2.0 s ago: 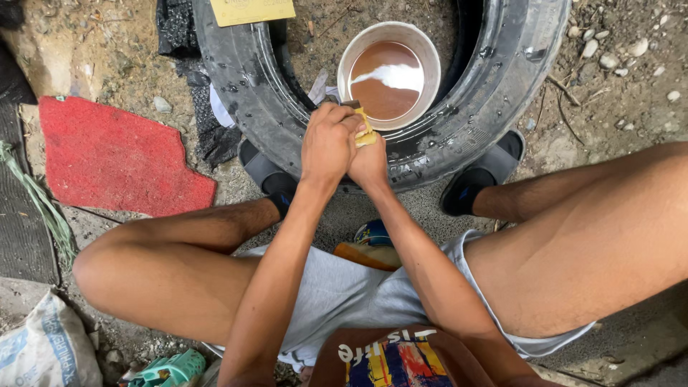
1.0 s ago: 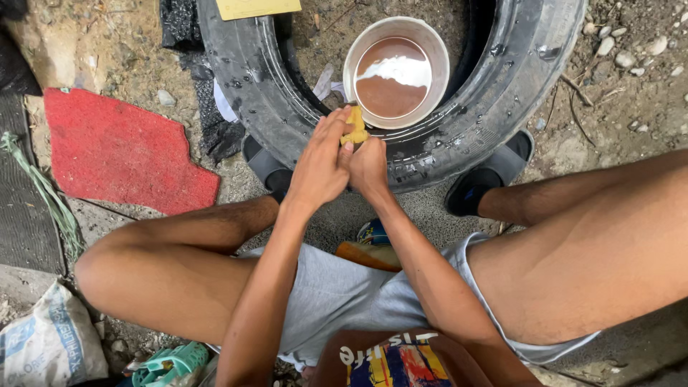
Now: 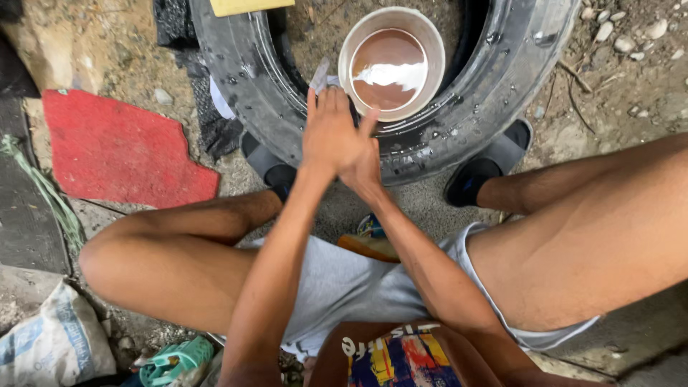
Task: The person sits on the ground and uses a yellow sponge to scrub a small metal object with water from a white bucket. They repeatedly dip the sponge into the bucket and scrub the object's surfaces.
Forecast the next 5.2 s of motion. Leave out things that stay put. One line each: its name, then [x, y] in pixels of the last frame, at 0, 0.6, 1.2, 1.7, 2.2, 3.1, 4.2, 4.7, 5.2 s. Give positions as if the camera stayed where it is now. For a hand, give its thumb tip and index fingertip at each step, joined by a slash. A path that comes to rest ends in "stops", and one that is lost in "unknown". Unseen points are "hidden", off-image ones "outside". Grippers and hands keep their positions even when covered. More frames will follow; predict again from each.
small yellow scrubbing pad (folded sandpaper): hidden hidden hidden [345, 104] [344, 104] [343, 104] [362, 111] stops
round dark metal part: [355, 116] [353, 129] [352, 142] [354, 119] hidden hidden [363, 129] stops
left hand: [376, 113]/[339, 92] [398, 98]/[358, 85] [373, 93]/[346, 106] [384, 145]/[339, 101] [382, 124]/[338, 93] [390, 148]/[349, 108] [364, 94]/[364, 82] stops
right hand: [336, 130]/[333, 137] [337, 142]/[346, 122] [336, 149]/[343, 146] [354, 128]/[342, 131] [380, 113]/[348, 97] [349, 119]/[338, 131] [344, 142]/[349, 147] stops

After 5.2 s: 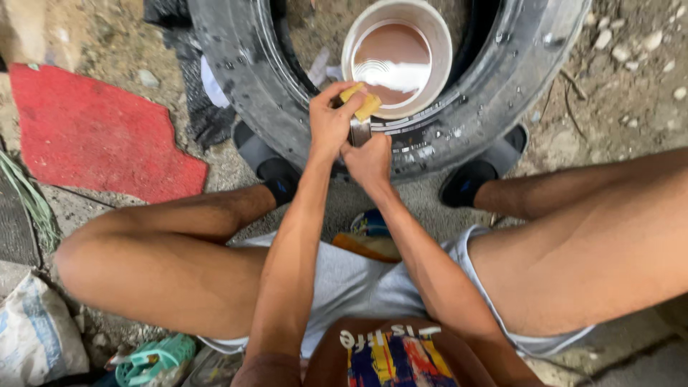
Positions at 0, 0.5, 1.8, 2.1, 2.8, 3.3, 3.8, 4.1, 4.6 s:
small yellow scrubbing pad (folded sandpaper): [361, 101] [365, 110] [366, 102] [370, 123] [369, 121] [359, 127] [361, 108] [364, 117] [360, 122]
round dark metal part: [358, 125] [358, 124] [364, 123] [360, 104] [359, 108] [359, 106] [364, 118] [363, 101] [362, 102]
left hand: [367, 89]/[362, 75] [372, 95]/[367, 77] [376, 86]/[372, 72] [384, 122]/[366, 75] [376, 114]/[364, 82] [365, 124]/[354, 75] [366, 102]/[363, 81] [369, 108]/[361, 80] [367, 113]/[361, 87]
right hand: [337, 137]/[347, 137] [340, 133]/[348, 135] [343, 129]/[354, 138] [349, 125]/[349, 120] [343, 130]/[351, 119] [342, 130]/[348, 129] [343, 129]/[349, 135] [350, 125]/[353, 123] [346, 127]/[349, 126]

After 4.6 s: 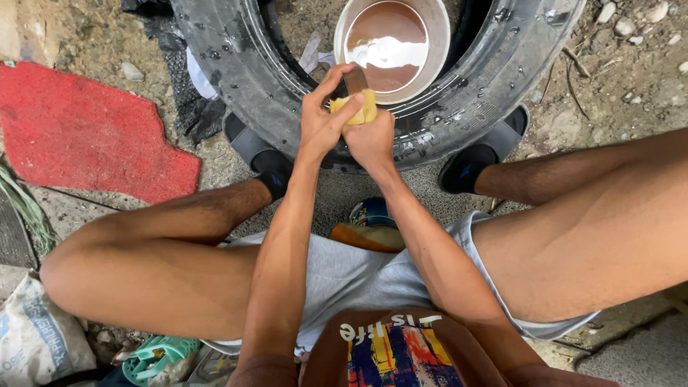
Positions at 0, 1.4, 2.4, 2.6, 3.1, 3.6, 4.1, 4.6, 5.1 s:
small yellow scrubbing pad (folded sandpaper): [355, 109] [354, 112] [375, 62] [374, 54] [369, 30] [364, 4] [350, 34] [366, 45] [378, 37]
round dark metal part: [356, 88] [351, 90] [398, 37] [396, 39] [382, 63] [385, 37] [355, 83] [362, 84] [370, 101]
left hand: [362, 99]/[355, 71] [367, 111]/[352, 59] [370, 47]/[377, 17] [381, 37]/[387, 37] [367, 22]/[380, 26] [363, 4]/outside [377, 91]/[358, 29] [370, 114]/[362, 39] [385, 133]/[378, 72]
right hand: [341, 115]/[344, 114] [335, 115]/[340, 110] [372, 53]/[383, 38] [377, 55]/[378, 19] [373, 69]/[376, 59] [368, 70]/[366, 51] [346, 122]/[346, 104] [361, 46]/[362, 37] [384, 12]/[390, 13]

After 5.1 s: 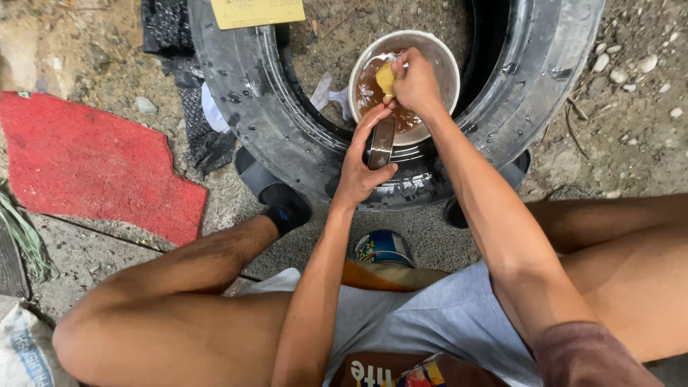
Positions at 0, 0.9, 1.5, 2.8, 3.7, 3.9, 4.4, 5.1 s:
small yellow scrubbing pad (folded sandpaper): [386, 78] [394, 95] [406, 108] [403, 151] [409, 132] [403, 103] [420, 106] [421, 111]
round dark metal part: [381, 141] [388, 143] [392, 141] [392, 127] [392, 147] [389, 145] [389, 135] [387, 143]
left hand: [395, 171]/[389, 115] [409, 157]/[379, 115] [399, 144]/[380, 112] [402, 140]/[377, 115] [399, 159]/[380, 127] [398, 160]/[380, 126] [397, 146]/[380, 118] [375, 122]/[387, 114]
right hand: [392, 57]/[398, 58] [380, 88]/[387, 95] [386, 101]/[405, 105] [378, 138]/[393, 139] [389, 119]/[404, 121] [401, 83]/[403, 88] [432, 125]/[421, 97] [429, 100]/[428, 123]

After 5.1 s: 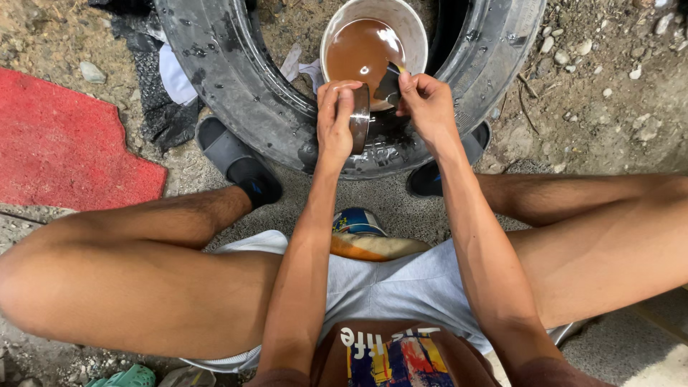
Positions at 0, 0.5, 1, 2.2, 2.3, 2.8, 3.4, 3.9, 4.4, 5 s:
small yellow scrubbing pad (folded sandpaper): [391, 82] [402, 101] hidden [359, 113] [365, 120] [382, 122] [386, 129] [393, 110] [400, 106] [396, 103]
round dark metal part: [358, 116] [353, 113] [359, 115] [358, 99] [360, 100] [363, 112] [365, 111] [363, 125] [371, 110] [371, 110]
left hand: [346, 93]/[357, 87] [360, 133]/[353, 76] [349, 89]/[356, 82] [347, 76]/[354, 66] [347, 73]/[354, 63] [364, 75]/[369, 81] [365, 74]/[368, 78] [364, 78]/[365, 82] [348, 80]/[343, 94] [354, 97]/[358, 123]
right hand: [398, 70]/[398, 95] [403, 89]/[404, 99] [380, 89]/[394, 102] [363, 78]/[370, 110] [368, 93]/[380, 120] [372, 118]/[383, 121] [365, 104]/[380, 114] [371, 101]/[386, 117] [391, 94]/[395, 103] [378, 83]/[386, 97]

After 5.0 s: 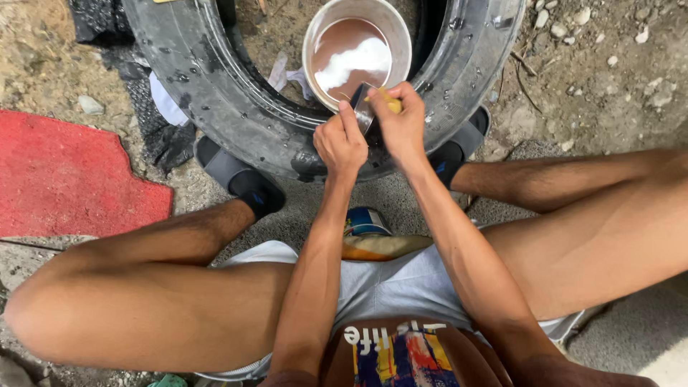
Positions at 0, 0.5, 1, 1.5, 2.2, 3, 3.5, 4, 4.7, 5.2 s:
small yellow scrubbing pad (folded sandpaper): [386, 101] [380, 104] [386, 86] [375, 113] [380, 83] [370, 82] [378, 75] [370, 77] [386, 114] [382, 110]
left hand: [344, 100]/[352, 124] [345, 100]/[357, 124] [340, 101]/[355, 122] [330, 104]/[347, 115] [379, 116]/[365, 126] [375, 116]/[369, 119] [380, 112]/[374, 109] [376, 115]/[363, 96] [382, 115]/[375, 111] [379, 118]/[373, 110]
right hand: [365, 83]/[375, 96] [366, 80]/[384, 92] [358, 76]/[372, 87] [342, 87]/[360, 92] [349, 72]/[372, 85] [348, 69]/[377, 78] [361, 62]/[383, 70] [349, 61]/[365, 67] [364, 91]/[383, 105] [357, 99]/[378, 110]

